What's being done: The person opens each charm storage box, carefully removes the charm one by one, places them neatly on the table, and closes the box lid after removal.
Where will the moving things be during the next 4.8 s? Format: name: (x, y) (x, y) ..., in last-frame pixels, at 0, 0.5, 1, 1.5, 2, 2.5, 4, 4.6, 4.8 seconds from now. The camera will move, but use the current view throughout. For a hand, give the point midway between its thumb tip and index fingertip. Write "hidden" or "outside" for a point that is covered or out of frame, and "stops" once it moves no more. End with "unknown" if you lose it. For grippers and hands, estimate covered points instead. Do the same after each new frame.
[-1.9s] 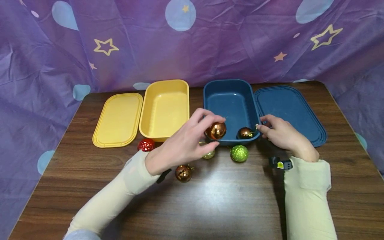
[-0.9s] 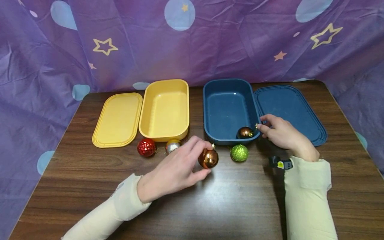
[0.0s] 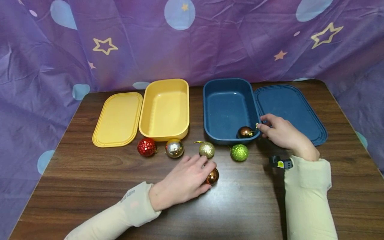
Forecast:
left hand: (218, 175) (218, 179) (220, 178) (220, 176) (221, 175) (216, 157) (247, 129) (253, 131) (252, 134)

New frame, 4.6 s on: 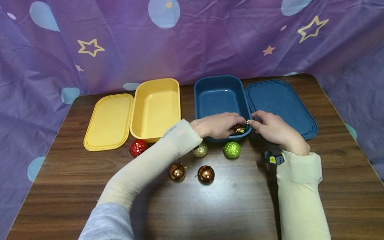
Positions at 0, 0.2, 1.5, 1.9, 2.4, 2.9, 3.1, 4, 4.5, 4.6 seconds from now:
shiny bronze ball ornament: (238, 129) (237, 128) (229, 117) (227, 112) (218, 111) (200, 120) (194, 126) (160, 148) (151, 156) (150, 158)
left hand: (244, 128) (244, 130) (237, 119) (236, 113) (227, 112) (211, 122) (205, 128) (173, 147) (164, 156) (163, 158)

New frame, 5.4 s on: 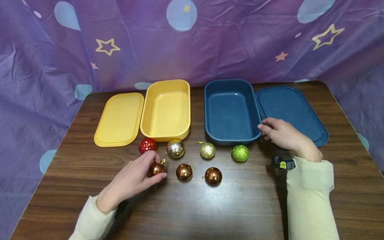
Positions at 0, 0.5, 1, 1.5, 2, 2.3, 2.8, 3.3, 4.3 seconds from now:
shiny bronze ball ornament: (157, 170) (154, 171) (153, 171) (155, 170) (155, 169) (154, 169) (147, 167) (147, 167) hidden
left hand: (169, 169) (165, 169) (166, 168) (166, 168) (165, 166) (161, 166) (157, 161) (171, 135) (210, 116)
right hand: (262, 125) (262, 125) (262, 126) (262, 125) (263, 125) (263, 124) (263, 124) (285, 117) (335, 141)

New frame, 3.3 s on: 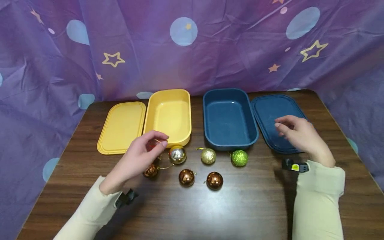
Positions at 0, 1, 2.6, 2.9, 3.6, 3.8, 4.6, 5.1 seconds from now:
blue storage box lid: (282, 123) (285, 123) hidden (289, 112) (278, 101) (272, 99) (236, 102) (232, 110)
left hand: (175, 140) (209, 122) (213, 125) stops
right hand: (279, 123) (325, 144) unknown

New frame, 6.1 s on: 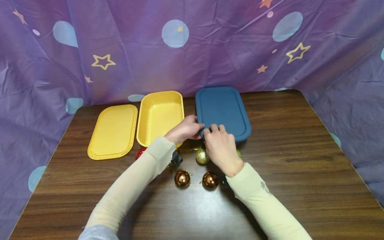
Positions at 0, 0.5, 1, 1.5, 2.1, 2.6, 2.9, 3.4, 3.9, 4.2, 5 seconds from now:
yellow storage box lid: (113, 132) (113, 132) (113, 132) (113, 132) (113, 132) (111, 131) (111, 132) (110, 131) (108, 130) (107, 128) (103, 119)
left hand: (208, 124) (207, 121) (203, 120) (156, 124) (93, 145) (98, 153) (97, 154) (98, 151) (98, 143) (100, 140) (100, 129)
right hand: (212, 137) (216, 137) (216, 138) (216, 137) (193, 127) (188, 135) stops

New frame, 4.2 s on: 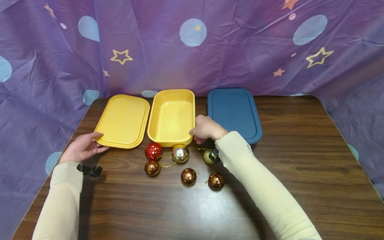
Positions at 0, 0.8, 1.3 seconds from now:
yellow storage box lid: (122, 121) (121, 112) (127, 104)
left hand: (113, 133) (115, 122) (121, 117)

